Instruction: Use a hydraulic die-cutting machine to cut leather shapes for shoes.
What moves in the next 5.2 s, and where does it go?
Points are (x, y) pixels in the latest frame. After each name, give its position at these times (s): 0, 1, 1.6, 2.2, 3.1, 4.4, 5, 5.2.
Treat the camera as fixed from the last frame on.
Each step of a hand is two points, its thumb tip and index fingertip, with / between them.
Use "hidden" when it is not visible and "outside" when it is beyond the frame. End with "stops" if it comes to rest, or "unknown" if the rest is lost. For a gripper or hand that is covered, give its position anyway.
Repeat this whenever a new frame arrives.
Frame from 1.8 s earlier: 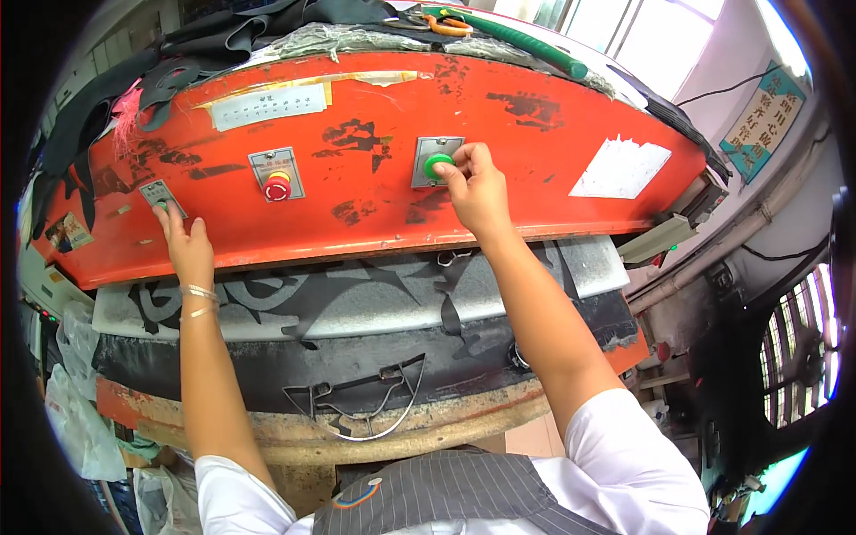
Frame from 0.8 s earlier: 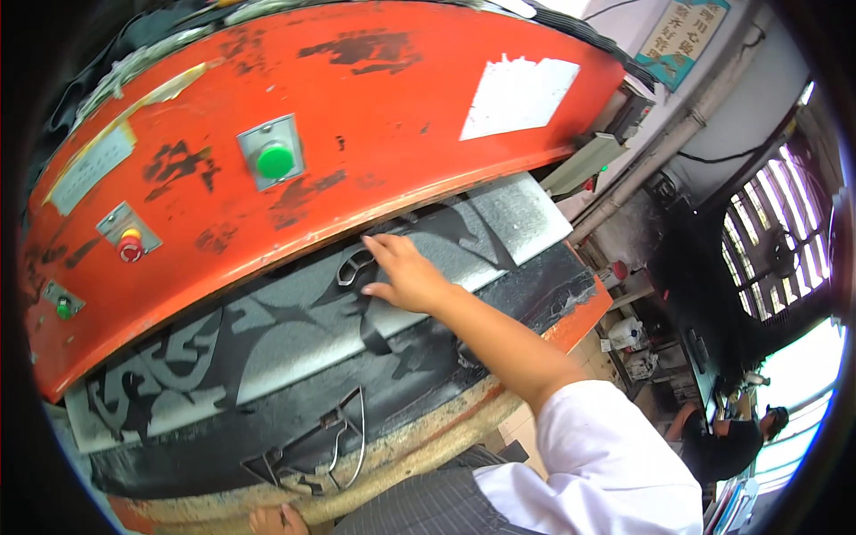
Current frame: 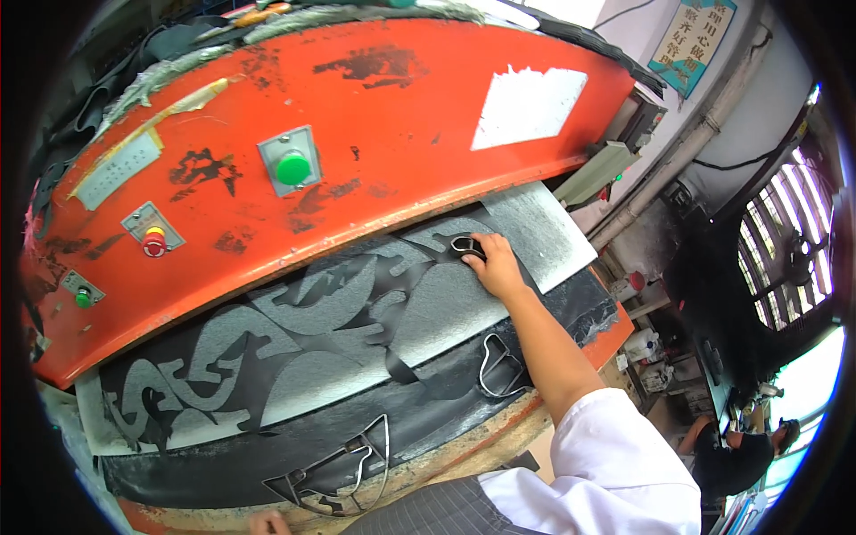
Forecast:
small curved metal cutting die: (468, 246) (476, 252) (483, 230) (237, 382) (195, 372) (298, 376) (168, 421) (170, 422)
left hand: (273, 507)/(266, 501) (303, 502)/(301, 508) (277, 473)/(278, 478) (274, 383)/(264, 363) (103, 321)/(107, 340) (166, 397)/(156, 375) (176, 432)/(168, 419) (154, 424)/(148, 412)
right hand: (466, 262)/(476, 235) (463, 252)/(479, 242) (489, 229)/(500, 211) (296, 361)/(284, 337) (358, 163)/(427, 131) (326, 366)/(339, 348) (187, 428)/(171, 402) (192, 375)/(191, 338)

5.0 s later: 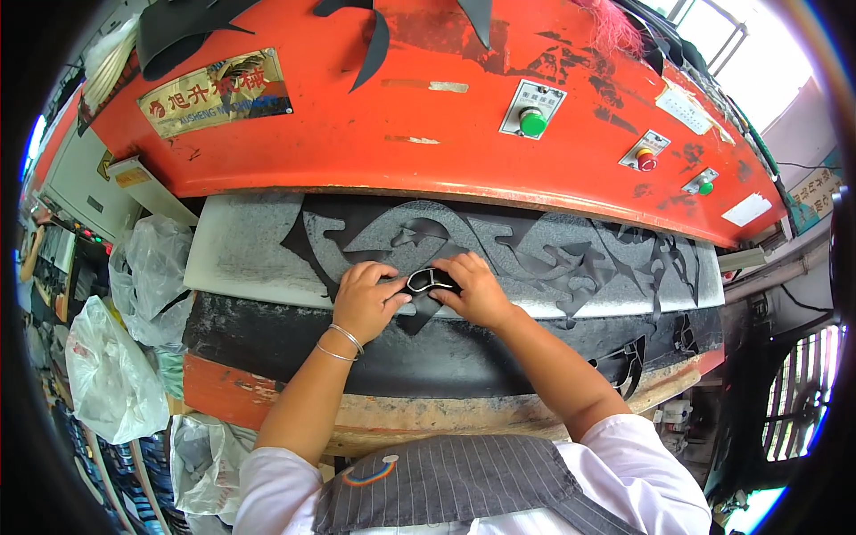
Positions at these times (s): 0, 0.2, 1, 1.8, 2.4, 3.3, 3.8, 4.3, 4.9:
small curved metal cutting die: (431, 281) (431, 283) hidden (434, 277) (458, 338) hidden hidden hidden hidden
large arched metal cutting die: (618, 370) (618, 370) (618, 370) (618, 370) (618, 370) (618, 370) (618, 370) (618, 370) (667, 339)
black leather sheet with cutouts: (502, 251) (502, 251) (502, 251) (502, 251) (500, 235) (521, 226) (514, 223) (525, 235) (514, 238)
left hand: (406, 300)/(402, 281) (393, 279)/(386, 262) (424, 369)/(415, 370) (418, 327)/(408, 296) (390, 321)/(387, 301) (318, 187)/(314, 180) (310, 224)/(308, 229) (324, 283)/(322, 274) (477, 386)/(460, 339)
right hand: (436, 299)/(437, 263) (546, 239)/(574, 207) (717, 199)/(719, 194) (437, 298)/(434, 263) (469, 357)/(468, 324) (639, 226)/(642, 221) (652, 255)/(649, 241) (675, 284)/(667, 268) (626, 408)/(611, 368)

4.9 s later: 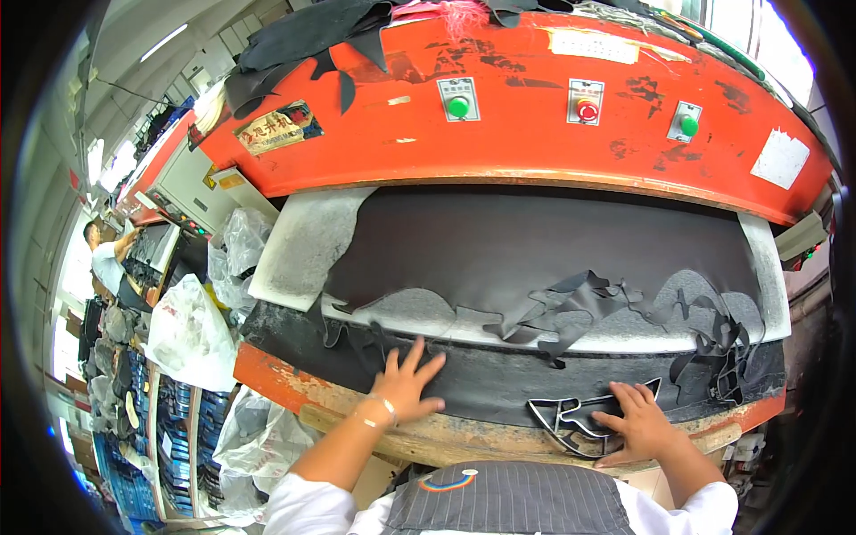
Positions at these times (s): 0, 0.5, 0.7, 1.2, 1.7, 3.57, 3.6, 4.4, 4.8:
large arched metal cutting die: (588, 419) (446, 357) (396, 270) (395, 244) (400, 246) (361, 238) (358, 231) (455, 232) (456, 239)
left hand: (443, 404)/(440, 359) (348, 351)/(362, 338) (341, 296)/(347, 285) (365, 244)/(365, 231) (365, 244)/(364, 233) (366, 387)/(362, 389) (367, 386)/(365, 388) (380, 266)/(381, 248) (388, 250)/(388, 241)
right hand: (599, 466)/(596, 417) (501, 435)/(509, 381) (420, 322)/(433, 284) (430, 284)/(443, 240) (428, 286)/(445, 246) (394, 274)/(383, 267) (396, 254)/(385, 249) (487, 216)/(496, 210) (487, 231)/(496, 223)

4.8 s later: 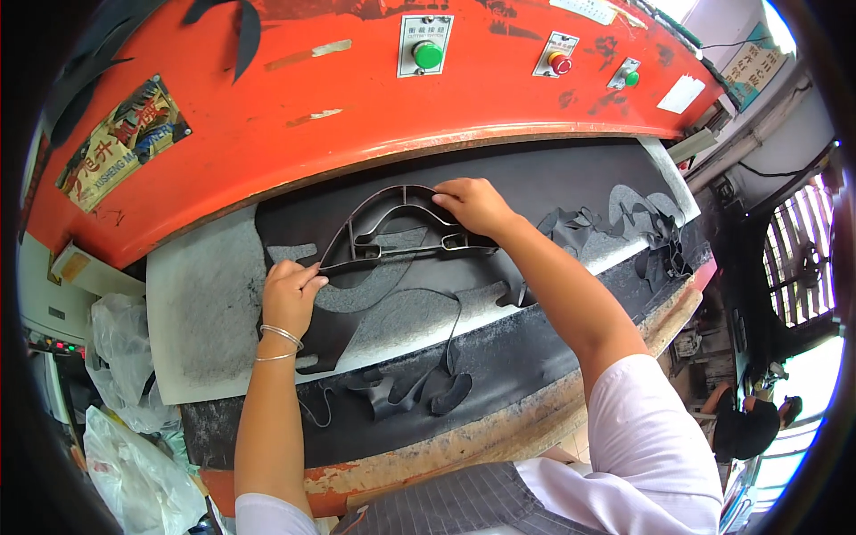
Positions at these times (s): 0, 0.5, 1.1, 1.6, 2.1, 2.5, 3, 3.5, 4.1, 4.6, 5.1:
large arched metal cutting die: (401, 230) (395, 230) (395, 250) (408, 249) (424, 247) (439, 246) (438, 326) (536, 260) (552, 204) (527, 210) (529, 214)
left hand: (323, 281)/(315, 269) (312, 281)/(306, 276) (321, 299)/(314, 290) (581, 225)/(539, 270) (518, 448)/(506, 447) (521, 461)/(510, 454) (345, 384)/(321, 346) (500, 313)/(508, 293) (532, 237)/(512, 224) (483, 266)/(446, 239) (484, 270)/(445, 242)
right hand: (437, 207)/(438, 194) (462, 259)/(459, 202) (586, 388)/(571, 341) (709, 128)/(720, 126) (530, 470)/(508, 454) (483, 302)/(491, 238) (477, 297)/(465, 259) (528, 370)/(531, 281) (558, 263)/(554, 254) (533, 255)/(534, 229) (530, 256)/(538, 240)

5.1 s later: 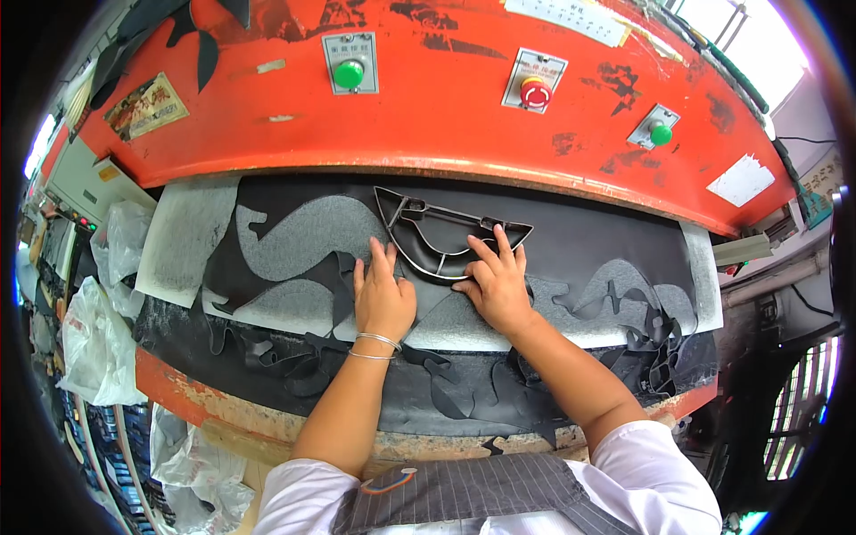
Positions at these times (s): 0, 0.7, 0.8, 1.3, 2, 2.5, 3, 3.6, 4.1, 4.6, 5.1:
large arched metal cutting die: (444, 235) (439, 249) (438, 251) (434, 262) (500, 204) (490, 212) (492, 209) (500, 218) (500, 228) stops
left hand: (400, 279)/(369, 238) (347, 328)/(330, 345) (384, 434)/(374, 432) (401, 460)/(392, 458) (405, 305)/(397, 275) (406, 234)/(400, 218) (400, 230)/(395, 222) (397, 234)/(396, 227) (403, 234)/(401, 214) (353, 223)/(330, 253) (435, 454)/(430, 449)
right hand: (456, 287)/(471, 274) (579, 310)/(625, 270) (466, 461)/(471, 415) (469, 469)/(455, 451) (496, 152)/(497, 143) (516, 199)/(520, 200) (503, 248)/(524, 214) (534, 276)/(548, 235) (541, 273)/(564, 224) (651, 211)/(699, 191) (476, 460)/(475, 434)

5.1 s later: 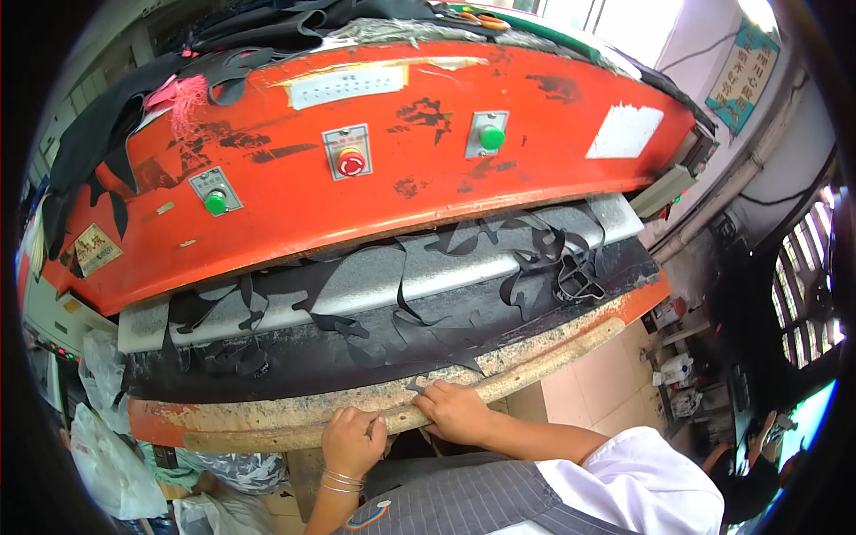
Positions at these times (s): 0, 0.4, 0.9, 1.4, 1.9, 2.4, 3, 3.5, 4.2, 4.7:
large arched metal cutting die: (373, 229) (373, 229) (378, 268) (408, 262) (462, 199) (451, 215) (454, 216) (450, 216) hidden hidden
left hand: (382, 424)/(378, 420) (372, 407)/(370, 409) (322, 284)/(300, 260) (385, 298)/(365, 274) (462, 229)/(467, 217) (434, 262)/(428, 249) (438, 259)/(429, 245) (435, 258)/(423, 244) (242, 247)/(246, 269) (476, 420)/(469, 420)
right hand: (428, 428)/(416, 402) (405, 267)/(421, 221) (428, 292)/(432, 270) (441, 333)/(460, 251) (471, 270)/(471, 224) (484, 247)/(465, 223) (485, 238)/(485, 203) (487, 241)/(485, 201) (490, 213)/(503, 208) (521, 418)/(510, 401)

